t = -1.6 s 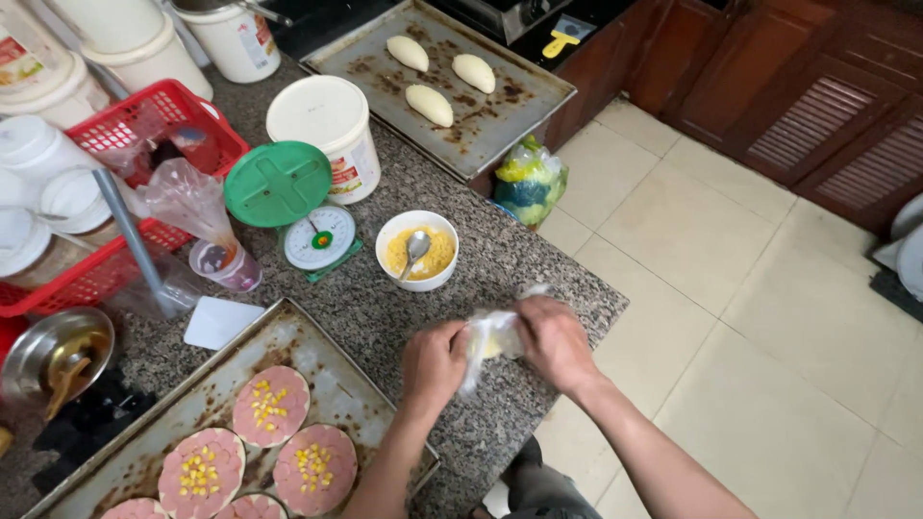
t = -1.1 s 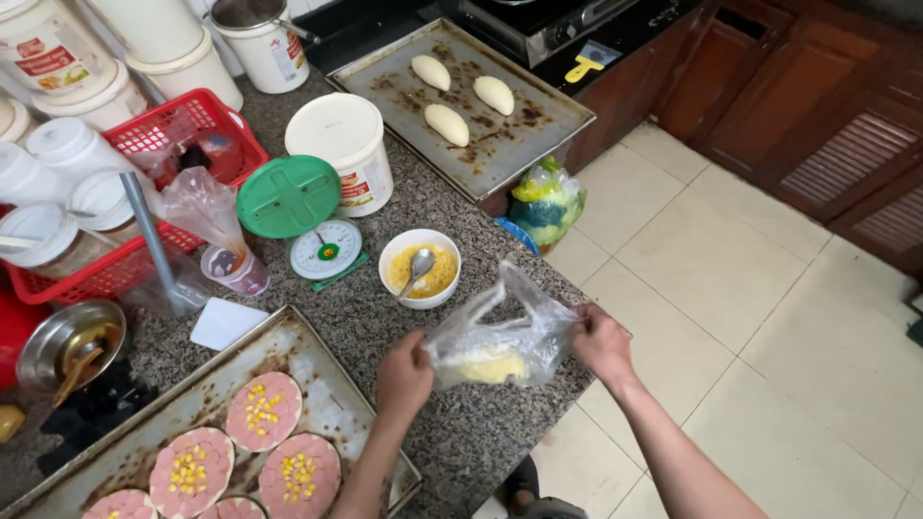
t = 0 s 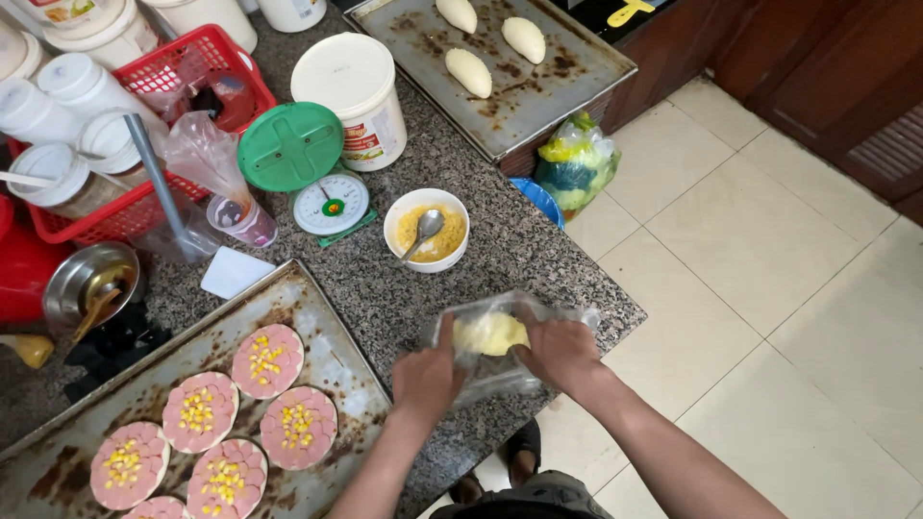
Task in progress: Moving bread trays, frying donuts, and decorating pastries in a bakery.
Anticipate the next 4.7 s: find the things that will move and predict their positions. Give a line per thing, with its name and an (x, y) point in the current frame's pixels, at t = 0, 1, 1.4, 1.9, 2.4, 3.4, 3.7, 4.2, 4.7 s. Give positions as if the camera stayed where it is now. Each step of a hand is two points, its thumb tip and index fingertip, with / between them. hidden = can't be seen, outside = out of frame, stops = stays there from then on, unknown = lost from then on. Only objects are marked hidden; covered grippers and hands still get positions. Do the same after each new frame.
clear plastic bag of cheese: (498, 342) (473, 344) (471, 348) (475, 353) (486, 354) (467, 330) stops
small clump of shredded cheese: hidden hidden hidden hidden hidden (461, 337) (435, 342) (274, 371) (122, 417)
left hand: (469, 372)/(444, 312) (434, 361)/(421, 356) (426, 354)/(424, 354) (441, 350)/(439, 346) (464, 351)/(461, 333) (461, 344)/(458, 331) (447, 351)/(447, 337) (277, 381)/(274, 362) (128, 429)/(125, 402)
right hand: (516, 350)/(525, 308) (494, 355)/(470, 313) (493, 369)/(476, 332) (482, 356)/(477, 335) (500, 369)/(485, 331) (482, 350)/(476, 322) (437, 307)/(421, 327) (281, 330)/(266, 360) (111, 395)/(125, 406)

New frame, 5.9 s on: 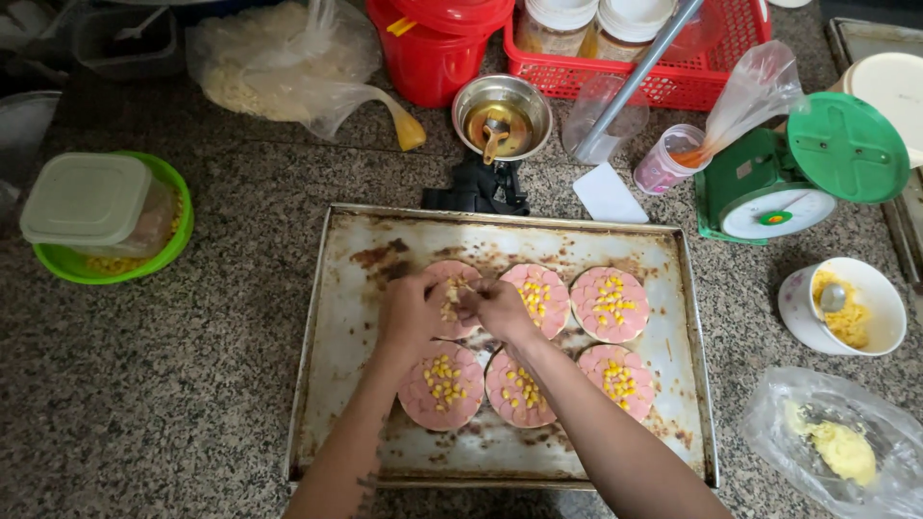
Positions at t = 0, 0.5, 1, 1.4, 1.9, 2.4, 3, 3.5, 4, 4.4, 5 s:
left hand: (443, 291)/(446, 289) (440, 295)/(444, 290) (443, 292)/(447, 286) (451, 302)/(458, 283) (458, 291)/(463, 285) (451, 292)/(454, 288) (451, 292)/(452, 291) (455, 290)/(462, 284) (444, 298)/(452, 289) (464, 306)/(475, 283) (444, 295)/(447, 288)
right hand: (462, 296)/(459, 290) (458, 295)/(459, 287) (463, 289)/(463, 290) (467, 292)/(465, 287) (453, 294)/(453, 295) (459, 294)/(466, 312) (466, 306)/(469, 308) (466, 310)/(463, 300) stops

